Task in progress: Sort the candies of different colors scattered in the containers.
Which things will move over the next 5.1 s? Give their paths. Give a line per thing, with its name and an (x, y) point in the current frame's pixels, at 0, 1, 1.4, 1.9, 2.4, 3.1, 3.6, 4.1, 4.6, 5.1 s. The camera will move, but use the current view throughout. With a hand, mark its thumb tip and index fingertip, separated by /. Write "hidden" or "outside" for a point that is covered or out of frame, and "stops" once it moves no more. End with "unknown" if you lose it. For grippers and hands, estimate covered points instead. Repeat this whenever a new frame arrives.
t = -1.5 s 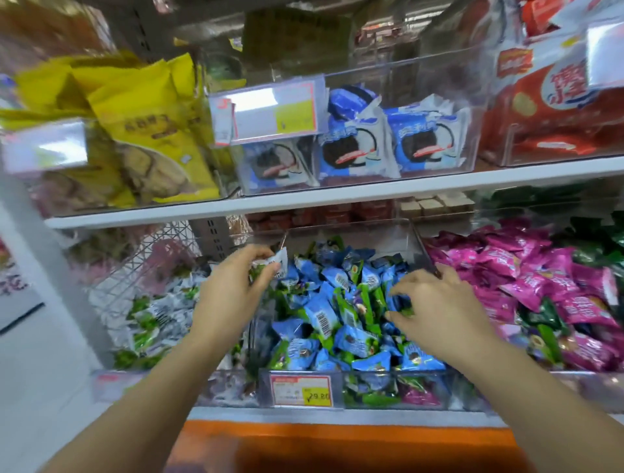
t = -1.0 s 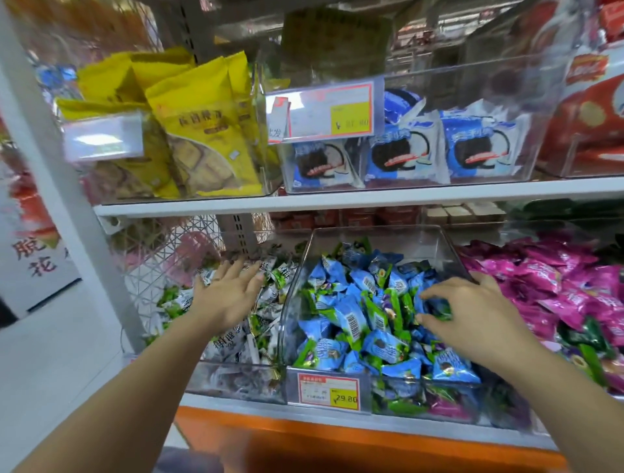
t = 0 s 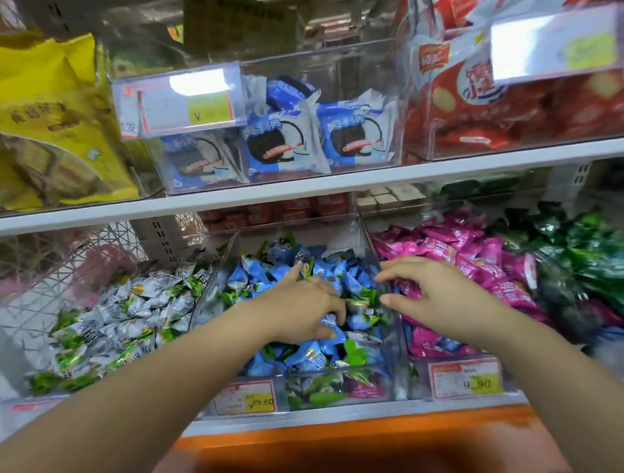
white wrapped candy: hidden (368, 330) (265, 254) hidden hidden hidden hidden hidden hidden hidden
left hand: (339, 331)/(343, 318) (369, 315)/(371, 313) (250, 249)/(259, 251) (190, 283)/(193, 264) (316, 293)/(332, 282) (318, 332)/(325, 328) (308, 309)/(315, 301) (319, 352)/(327, 334) (331, 321)/(338, 304) (364, 392)/(365, 344)
right hand: (377, 294)/(366, 273) (376, 290)/(366, 270) (367, 285)/(361, 270) (354, 279)/(355, 266) (362, 293)/(357, 273) (375, 300)/(364, 275) stops

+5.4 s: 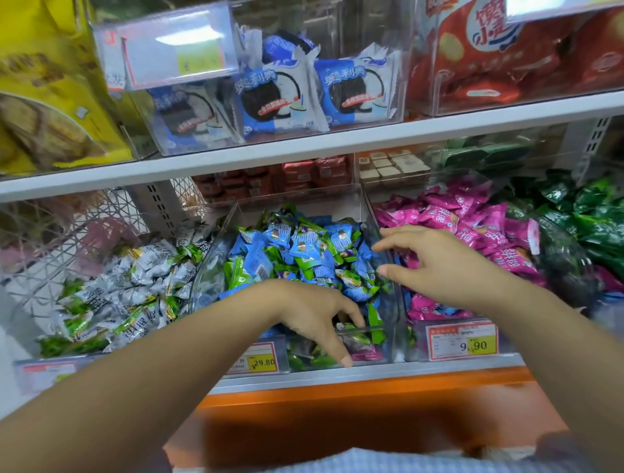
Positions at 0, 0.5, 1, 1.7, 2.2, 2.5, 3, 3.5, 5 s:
white wrapped candy: (334, 330) (336, 324) (345, 326) (351, 324) (352, 327) (351, 322) (252, 275) (154, 247) hidden
left hand: (355, 359)/(366, 322) (354, 350)/(359, 328) (347, 352)/(364, 326) (356, 352)/(374, 325) (352, 367)/(376, 317) (358, 343)/(377, 316) (254, 279)/(273, 258) (177, 266)/(170, 234) (160, 283)/(154, 245)
right hand: (374, 266)/(365, 244) (371, 266)/(361, 245) (365, 269)/(359, 253) (363, 273)/(357, 255) (365, 273)/(358, 256) (363, 271)/(358, 253) (313, 271)/(306, 262) (297, 292)/(291, 289) (169, 244)/(175, 233)

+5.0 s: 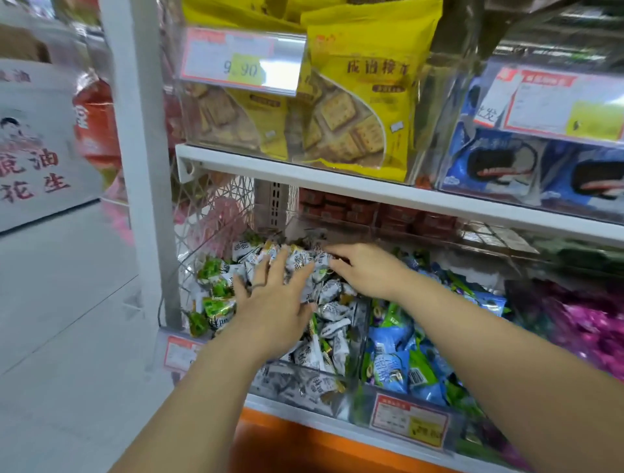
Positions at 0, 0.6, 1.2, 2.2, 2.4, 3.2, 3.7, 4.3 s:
pink wrapped candy: hidden hidden hidden hidden hidden (501, 404) (513, 365) (473, 359)
left hand: (313, 296)/(312, 253) (469, 356)/(479, 342) (459, 430)/(464, 398) (457, 433)/(464, 395) (457, 430)/(465, 391) (466, 434)/(468, 392) (518, 381)/(535, 348) (473, 366)/(488, 349)
right hand: (324, 257)/(320, 244) (520, 438)/(493, 400) outside/(470, 395) outside/(509, 451) outside/(536, 453) outside/(512, 428) (510, 378)/(514, 353) outside/(522, 444)

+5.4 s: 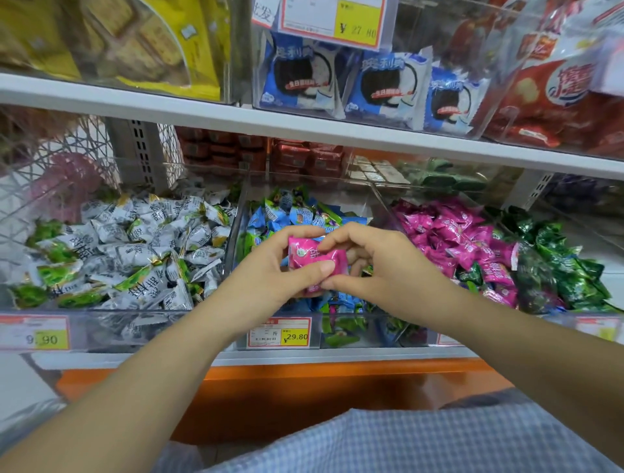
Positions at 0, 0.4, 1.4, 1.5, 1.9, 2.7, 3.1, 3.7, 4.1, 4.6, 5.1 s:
pink wrapped candy: (304, 250) (269, 230) (302, 247) (310, 246) (311, 249) (379, 237) (447, 194) hidden hidden hidden hidden
pink wrapped candy: (330, 265) (287, 249) (315, 265) (323, 264) (323, 269) (391, 255) (451, 207) hidden hidden hidden hidden
pink wrapped candy: hidden hidden (360, 316) (360, 316) (368, 325) (450, 242) (480, 229) hidden hidden hidden hidden
left hand: (342, 266)/(331, 237) (293, 241)/(291, 216) (326, 264)/(324, 240) (334, 263)/(330, 238) (329, 268)/(328, 242) (394, 254)/(399, 225) (462, 204)/(448, 190) (479, 219)/(440, 194) (396, 260)/(402, 259) (333, 288)/(342, 284) (335, 253)/(343, 254)
right hand: (317, 284)/(316, 253) (338, 351)/(329, 314) (382, 276)/(362, 258) (372, 276)/(355, 266) (360, 358)/(363, 327) (441, 244)/(447, 234) (477, 239)/(475, 213) (481, 236)/(471, 211) (429, 257)/(409, 238) (413, 269)/(397, 251) (413, 267)/(396, 251)

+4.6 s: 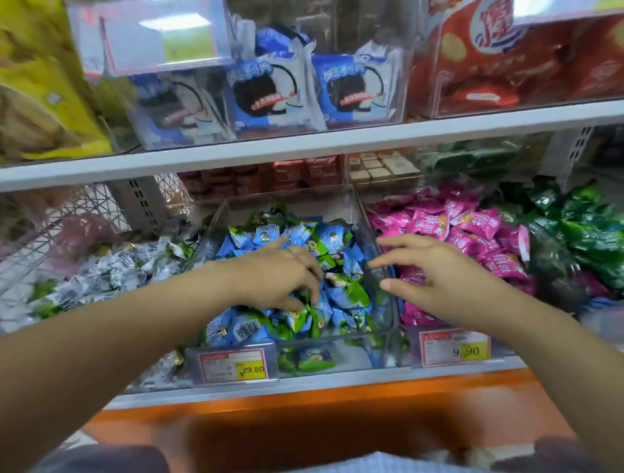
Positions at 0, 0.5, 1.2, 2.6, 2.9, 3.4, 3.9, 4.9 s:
left hand: (307, 308)/(320, 302) (304, 270)/(315, 270) (287, 315)/(293, 311) (297, 299)/(307, 293) (311, 333)/(323, 305) (282, 322)/(276, 318) (287, 297)/(290, 300) (301, 318)/(321, 303)

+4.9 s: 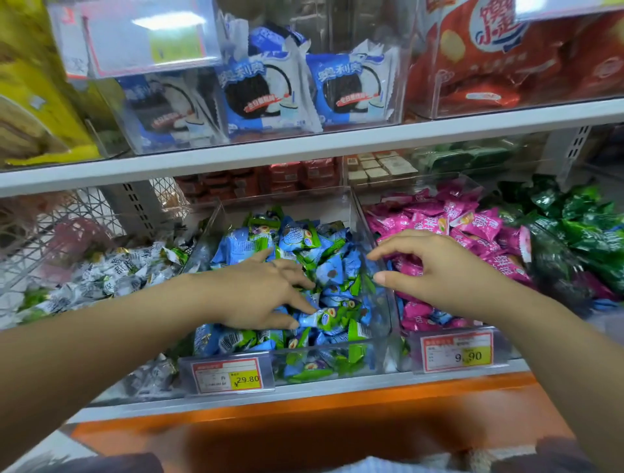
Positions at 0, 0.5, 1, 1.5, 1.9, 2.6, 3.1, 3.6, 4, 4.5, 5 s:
white wrapped candy: hidden hidden (322, 298) (176, 234) hidden hidden hidden hidden hidden hidden hidden
left hand: (300, 323)/(319, 308) (306, 307)/(302, 318) (319, 303)/(313, 282) (178, 246)/(165, 227) (167, 283)/(170, 251) (357, 251)/(358, 228) (326, 291)/(325, 287) (305, 297)/(304, 288) (318, 265)/(331, 260) (351, 230)/(342, 212) (363, 274)/(357, 257)
right hand: (371, 275)/(361, 257) (370, 274)/(360, 257) (372, 275)/(360, 255) (348, 267)/(344, 255) (338, 267)/(337, 258) (363, 247)/(361, 225) (363, 246)/(360, 221) (364, 246)/(361, 223) (363, 248)/(360, 223) stops

